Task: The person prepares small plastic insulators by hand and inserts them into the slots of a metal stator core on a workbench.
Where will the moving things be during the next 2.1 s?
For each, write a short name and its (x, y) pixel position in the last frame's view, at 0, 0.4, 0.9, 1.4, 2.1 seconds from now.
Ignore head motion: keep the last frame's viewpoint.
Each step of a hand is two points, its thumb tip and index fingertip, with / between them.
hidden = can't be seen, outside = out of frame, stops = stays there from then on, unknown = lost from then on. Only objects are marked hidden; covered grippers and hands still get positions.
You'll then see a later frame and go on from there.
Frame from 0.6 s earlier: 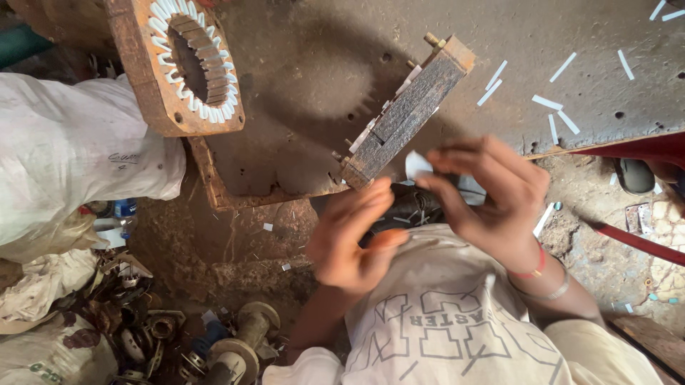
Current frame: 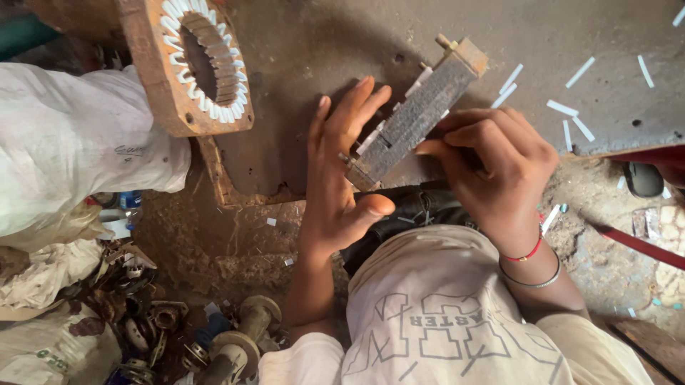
left hand: (385, 205)/(359, 89) (397, 198)/(361, 90) (404, 186)/(364, 100) (394, 186)/(353, 103) (358, 198)/(336, 126)
right hand: (424, 138)/(453, 141) (435, 127)/(454, 132) (429, 132)/(457, 141) (600, 34)/(588, 6) (530, 53)/(537, 26)

